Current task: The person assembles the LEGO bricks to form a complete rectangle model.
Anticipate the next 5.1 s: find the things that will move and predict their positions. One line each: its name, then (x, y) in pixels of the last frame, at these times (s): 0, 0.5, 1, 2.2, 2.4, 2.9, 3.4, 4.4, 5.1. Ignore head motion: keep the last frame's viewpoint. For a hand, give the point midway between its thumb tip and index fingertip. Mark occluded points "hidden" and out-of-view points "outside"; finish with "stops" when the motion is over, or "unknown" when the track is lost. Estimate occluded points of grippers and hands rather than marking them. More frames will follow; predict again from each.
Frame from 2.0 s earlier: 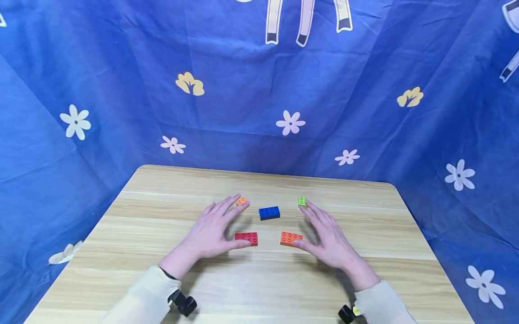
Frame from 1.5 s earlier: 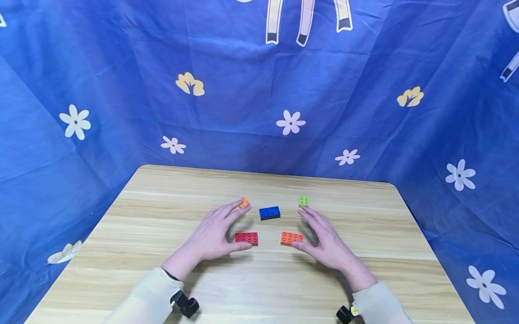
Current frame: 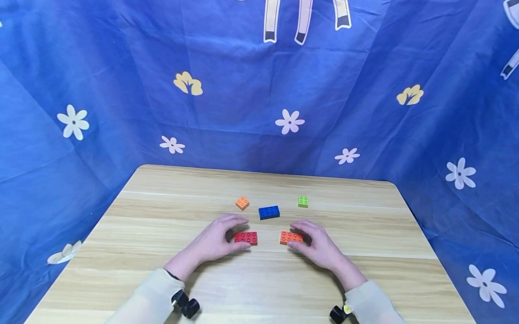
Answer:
red long LEGO brick: (246, 238) (246, 238) (247, 237) (256, 229) stops
orange long LEGO brick: (291, 238) (291, 238) (290, 237) (284, 230) (283, 229) (281, 229) (281, 229) hidden (280, 230)
left hand: (235, 235) (235, 237) (236, 239) (247, 229) stops
right hand: (276, 236) (275, 238) (275, 238) (268, 231) stops

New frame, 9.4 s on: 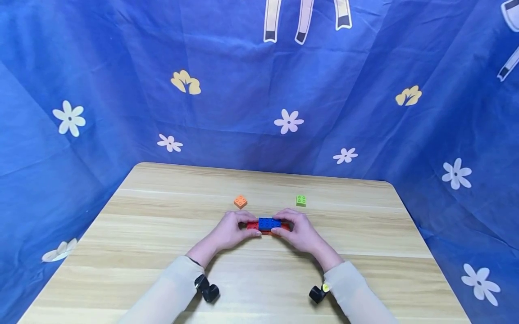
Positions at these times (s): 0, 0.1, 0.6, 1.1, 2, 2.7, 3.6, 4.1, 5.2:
right hand: (258, 226) (258, 227) (258, 227) (257, 228) (257, 228) (258, 227) (267, 221) (279, 209) (287, 201)

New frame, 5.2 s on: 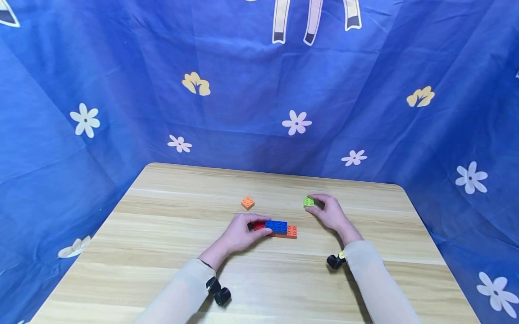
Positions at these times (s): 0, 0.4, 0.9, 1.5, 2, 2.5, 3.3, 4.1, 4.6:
lime green square LEGO brick: (309, 202) (309, 204) (307, 208) (300, 218) (295, 224) stops
right hand: (294, 203) (294, 204) (292, 209) (284, 219) (278, 225) stops

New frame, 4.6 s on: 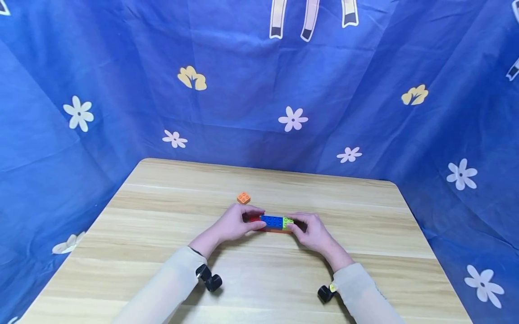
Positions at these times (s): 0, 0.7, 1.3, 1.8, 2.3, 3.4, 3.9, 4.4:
light orange square LEGO brick: (243, 198) (243, 198) (244, 198) (243, 198) (247, 198) (261, 216) stops
left hand: (251, 219) (233, 197) (232, 198) (231, 198) (235, 198) (251, 216) stops

